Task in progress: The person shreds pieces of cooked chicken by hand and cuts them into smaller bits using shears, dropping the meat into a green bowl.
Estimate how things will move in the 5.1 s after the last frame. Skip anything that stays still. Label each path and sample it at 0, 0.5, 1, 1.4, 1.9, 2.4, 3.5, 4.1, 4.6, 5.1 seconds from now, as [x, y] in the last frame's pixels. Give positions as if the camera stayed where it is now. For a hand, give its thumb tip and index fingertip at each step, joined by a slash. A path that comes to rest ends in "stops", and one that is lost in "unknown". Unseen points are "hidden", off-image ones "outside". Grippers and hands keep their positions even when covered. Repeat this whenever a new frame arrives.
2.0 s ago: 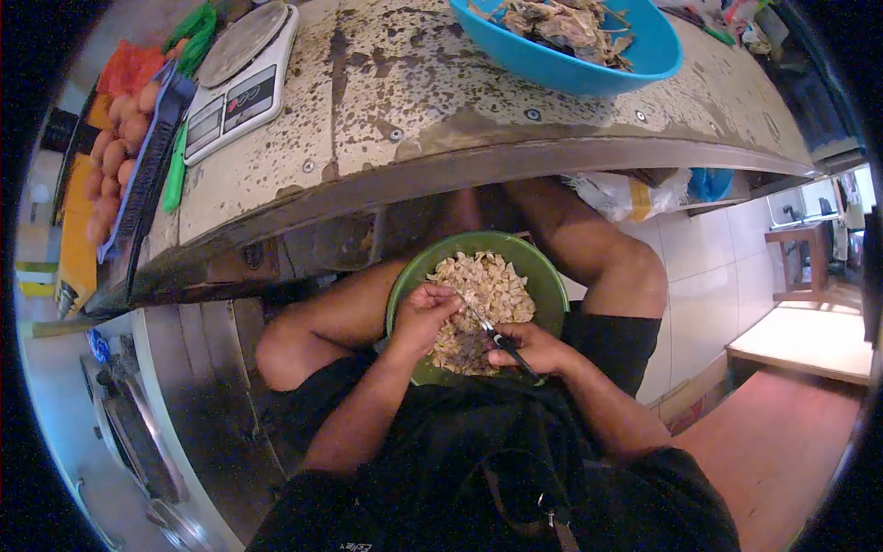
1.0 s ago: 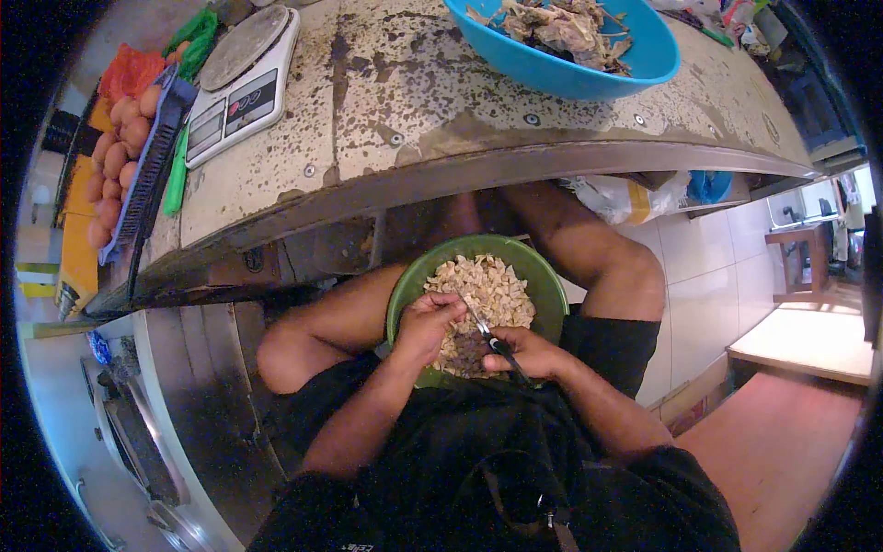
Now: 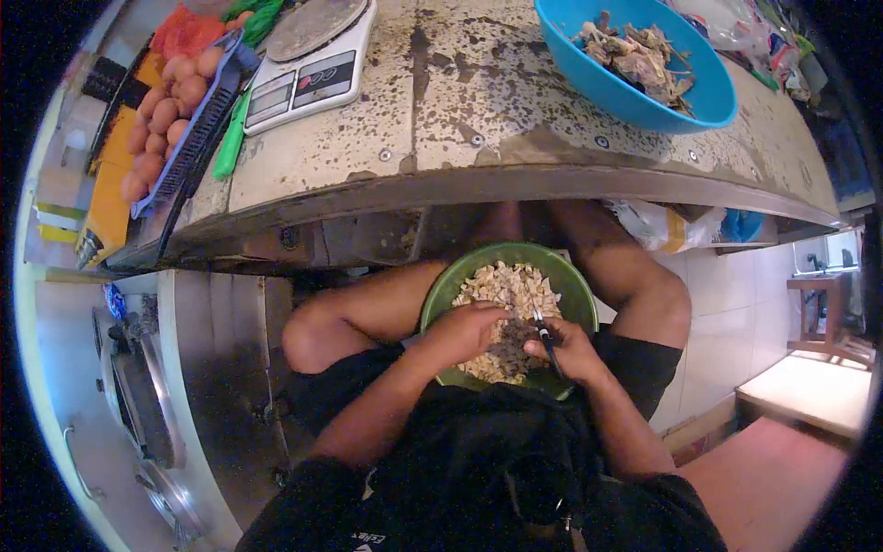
black-handled kitchen shears: [542, 331] [540, 329] [546, 318] [546, 316] [548, 314] [541, 320] stops
cooked chicken chunk: hidden hidden hidden hidden hidden [503, 313] [513, 333] stops
left hand: [492, 325]/[507, 311] [431, 231]/[433, 219] [420, 217]/[414, 199] [401, 224]/[392, 206] [483, 299]/[483, 270] [495, 307]/[496, 295] [508, 319]/[504, 314] stops

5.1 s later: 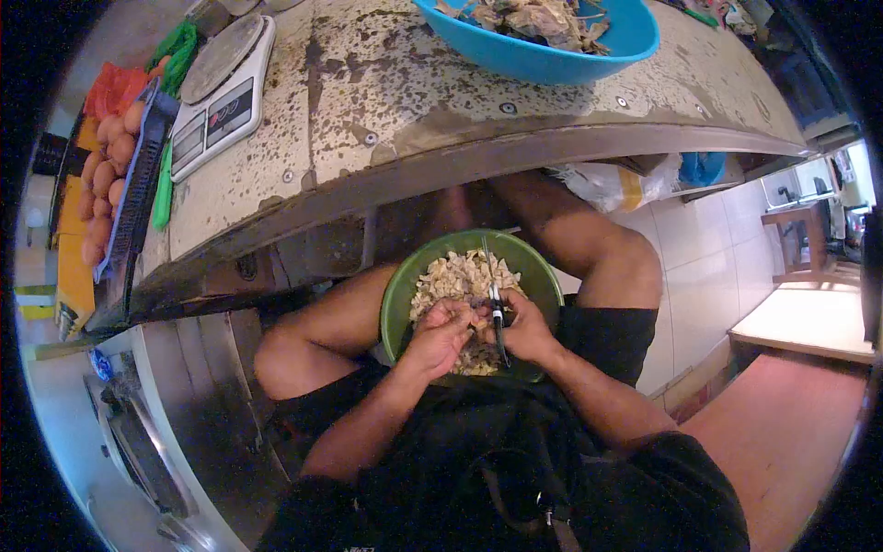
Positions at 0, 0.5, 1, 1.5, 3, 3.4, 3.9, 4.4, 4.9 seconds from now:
black-handled kitchen shears: [495, 308] [494, 312] [486, 342] [486, 332] [490, 333] [485, 336] [490, 332] [489, 336] [511, 318]
cooked chicken chunk: [476, 320] [451, 306] [436, 301] [454, 309] [447, 305] [447, 303] [450, 301] [452, 302] hidden
left hand: [466, 312]/[463, 305] [449, 299]/[451, 287] [433, 287]/[432, 281] [450, 298]/[450, 294] [445, 297]/[443, 293] [448, 295]/[445, 288] [447, 293]/[442, 291] [446, 294]/[443, 293] [459, 350]/[454, 340]
right hand: [482, 330]/[488, 301] [482, 334]/[493, 305] [478, 364]/[471, 336] [475, 348]/[473, 334] [479, 353]/[478, 336] [478, 357]/[471, 339] [479, 352]/[476, 336] [480, 361]/[476, 342] [513, 348]/[509, 313]

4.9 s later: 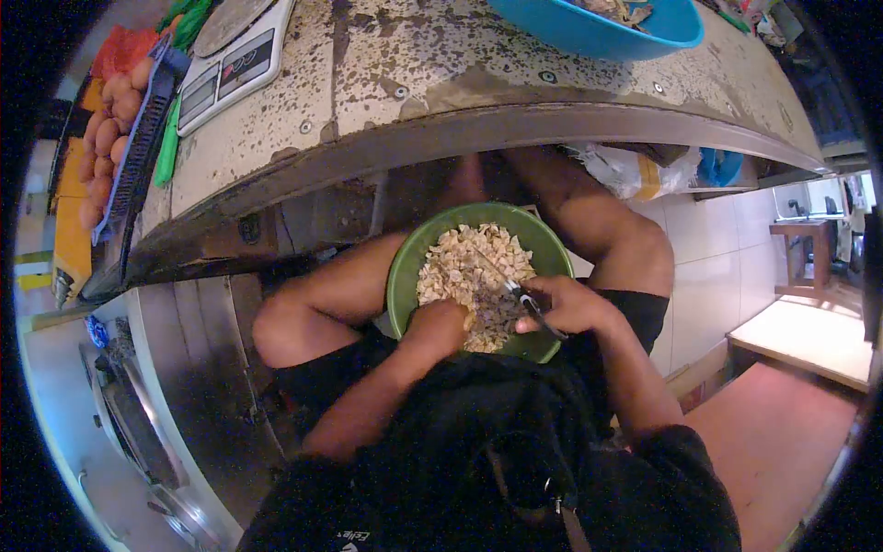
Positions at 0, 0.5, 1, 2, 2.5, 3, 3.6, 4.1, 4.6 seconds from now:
black-handled kitchen shears: [523, 297] [516, 294] [510, 290] [515, 267] [506, 291] [498, 301] stops
pale cooked chicken piece: hidden hidden hidden [468, 274] [458, 263] [453, 257] [455, 261] [458, 266] [460, 274]
left hand: [465, 326]/[461, 315] [460, 331]/[456, 329] [462, 325]/[458, 315] [475, 279]/[481, 268] [458, 265]/[464, 245] [453, 259]/[447, 244] [454, 260]/[448, 252] [459, 262]/[456, 259] [460, 265]/[459, 266]
right hand: [523, 328]/[520, 292] [514, 322]/[512, 294] [510, 318]/[509, 286] [498, 290]/[509, 257] [496, 314]/[501, 277] [490, 326]/[492, 293] [488, 325]/[491, 304] [485, 323]/[484, 300] [490, 324]/[488, 308]

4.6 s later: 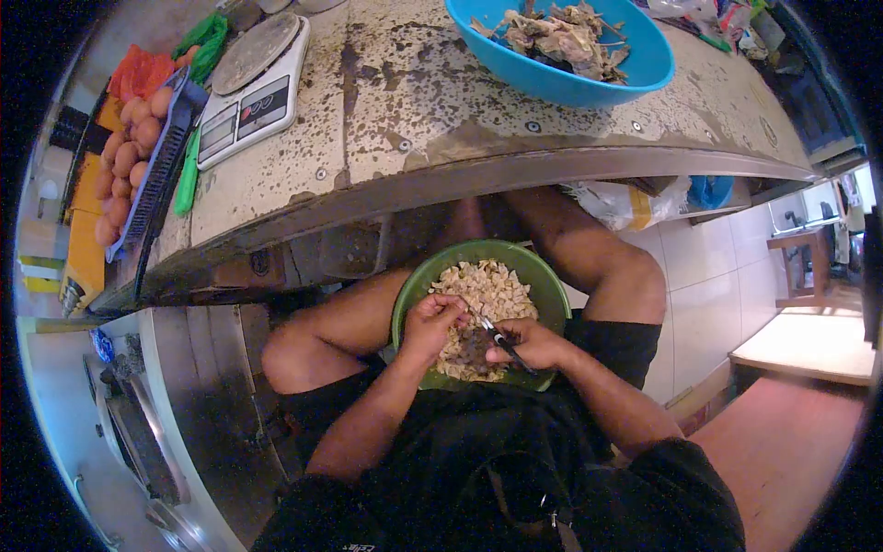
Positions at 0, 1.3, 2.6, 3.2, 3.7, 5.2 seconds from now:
black-handled kitchen shears: [495, 335] [502, 333] [501, 321] [498, 321] [512, 319] [501, 341]
cooked chicken strip: hidden hidden [479, 340] [487, 342] [452, 287] [453, 297]
left hand: [461, 299]/[460, 300] [451, 302]/[446, 293] [480, 344]/[478, 338] [487, 339]/[486, 332] [451, 290]/[456, 283] [451, 297]/[448, 292]
right hand: [489, 354]/[487, 339] [495, 357]/[493, 336] [497, 345]/[501, 310] [492, 344]/[491, 313] [503, 340]/[503, 313] [493, 356]/[488, 344]

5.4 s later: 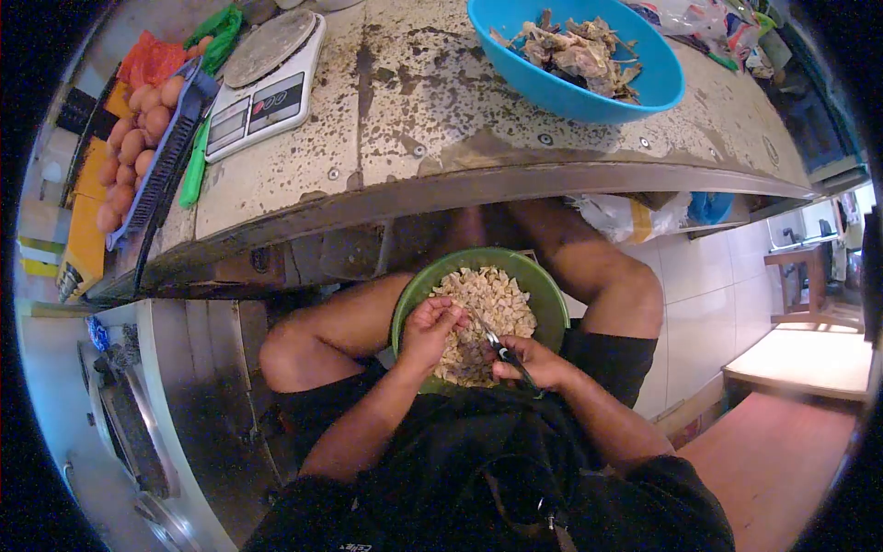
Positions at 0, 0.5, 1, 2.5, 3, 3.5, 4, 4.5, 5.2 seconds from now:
black-handled kitchen shears: [499, 348] [494, 350] [499, 346] [513, 326] [505, 352] [499, 349] [505, 344] [498, 353] [539, 310]
small cooked chicken shred: hidden hidden hidden hidden [454, 300] [464, 317] [461, 313] [465, 323] hidden
left hand: [456, 305]/[453, 299] [463, 313]/[465, 314] [456, 308]/[454, 298] [451, 290]/[452, 285] [458, 300]/[459, 294] [470, 316]/[465, 311] [461, 308]/[460, 301] [463, 313]/[456, 306] [467, 350]/[472, 345]
right hand: [493, 364]/[486, 350] [486, 369]/[481, 347] [488, 364]/[489, 347] [502, 344]/[510, 322] [496, 370]/[497, 344] [493, 368]/[488, 353] [494, 361]/[492, 350] [491, 371]/[488, 360] [527, 324]/[525, 311]

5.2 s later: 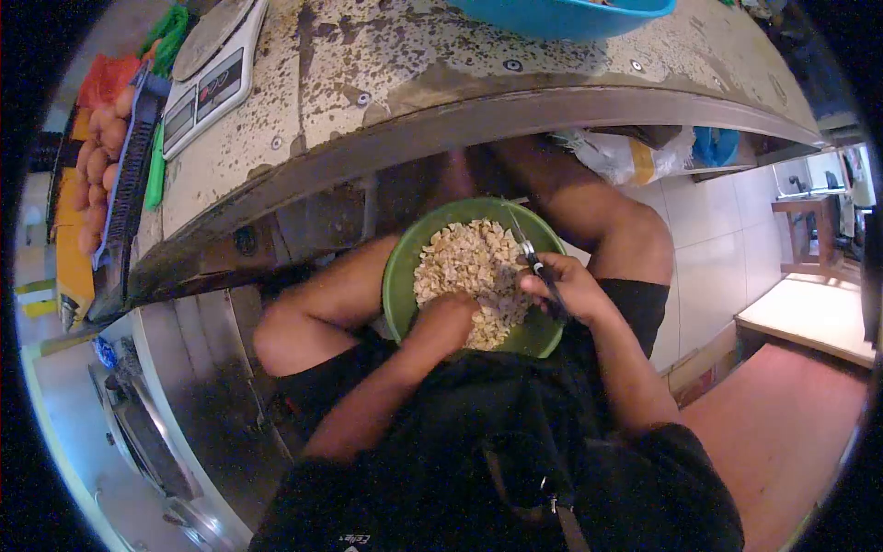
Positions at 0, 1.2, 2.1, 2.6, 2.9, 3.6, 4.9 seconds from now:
black-handled kitchen shears: [535, 264] [510, 284] [513, 270] [517, 262] [520, 262] [496, 303] [510, 276]
cooked chicken morsel: hidden hidden [491, 299] [469, 276] [445, 271] [457, 274] hidden
left hand: [464, 311]/[469, 305] [463, 315]/[457, 315] [489, 304]/[486, 303] [466, 279]/[464, 278] [448, 266]/[448, 266] [455, 272]/[448, 269] [471, 327]/[469, 323]
right hand: [522, 280]/[521, 265] [498, 304]/[503, 279] [498, 294]/[498, 267] [500, 288]/[503, 261] [501, 283]/[508, 259] [492, 323]/[485, 305] [499, 294]/[502, 273]

